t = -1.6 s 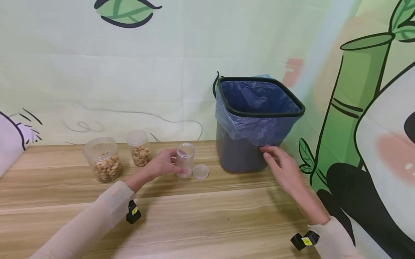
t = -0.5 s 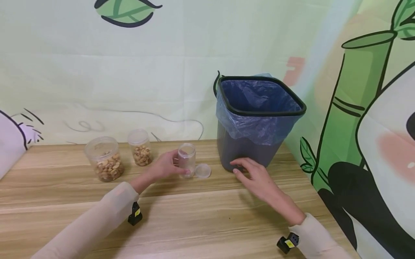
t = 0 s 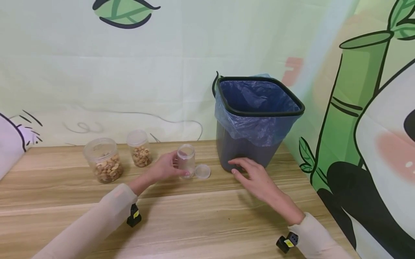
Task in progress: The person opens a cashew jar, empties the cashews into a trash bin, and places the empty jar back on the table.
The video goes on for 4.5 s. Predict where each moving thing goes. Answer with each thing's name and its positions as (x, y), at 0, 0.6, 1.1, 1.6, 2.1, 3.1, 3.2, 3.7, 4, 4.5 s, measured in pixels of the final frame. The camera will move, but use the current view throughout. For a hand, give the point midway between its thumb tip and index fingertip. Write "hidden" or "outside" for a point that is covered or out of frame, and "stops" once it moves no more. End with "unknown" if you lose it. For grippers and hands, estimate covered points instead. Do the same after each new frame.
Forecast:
left hand: (187, 161) (182, 155) (177, 147) (168, 148) (159, 154) (155, 158) (156, 158) (156, 157) (154, 158) (148, 159)
right hand: (226, 163) (224, 163) (219, 163) (214, 162) (208, 161) (199, 153) (199, 153) (196, 147) (194, 147) (187, 147)

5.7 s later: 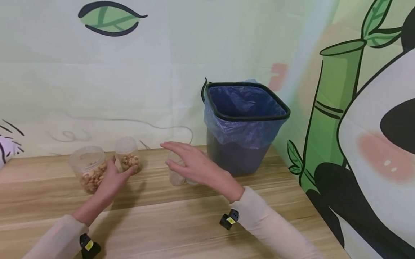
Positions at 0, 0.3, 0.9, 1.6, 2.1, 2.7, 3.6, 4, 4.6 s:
small clear cashew jar: (129, 157) (129, 157) (129, 157) (129, 157) (129, 157) (129, 157) (129, 157) (129, 157) (146, 182)
clear plastic jar lid: (126, 145) (126, 145) (126, 145) (126, 145) (126, 145) (126, 145) (126, 145) (126, 145) (143, 168)
left hand: (128, 157) (130, 153) (132, 149) (134, 147) (134, 148) (138, 149) (144, 156) (147, 161) (154, 172)
right hand: (165, 151) (161, 151) (157, 151) (156, 147) (156, 146) (154, 146) (151, 151) (149, 155) (144, 158)

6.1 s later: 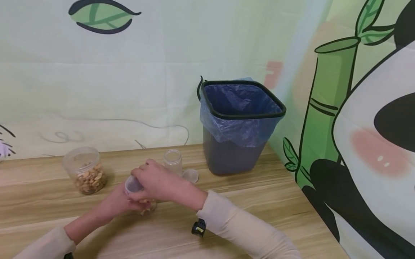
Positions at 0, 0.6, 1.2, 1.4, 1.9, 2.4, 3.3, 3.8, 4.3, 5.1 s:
right hand: (136, 181) (134, 184) (132, 185) (131, 185) (130, 188) (130, 190) (131, 187) (128, 185) stops

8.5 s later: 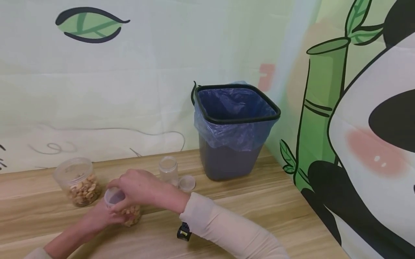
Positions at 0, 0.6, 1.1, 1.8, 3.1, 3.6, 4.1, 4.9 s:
right hand: (115, 195) (115, 195) (115, 194) (114, 197) (108, 187) (117, 186) (115, 187) (115, 193)

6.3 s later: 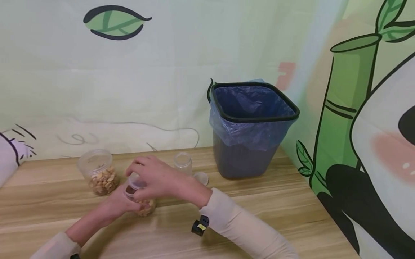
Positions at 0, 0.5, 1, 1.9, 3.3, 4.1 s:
clear plastic jar lid: (136, 181) (138, 180) (144, 178) (155, 175) (166, 199) (166, 207)
right hand: (135, 180) (136, 180) (143, 176) (151, 176) (169, 196) (166, 199)

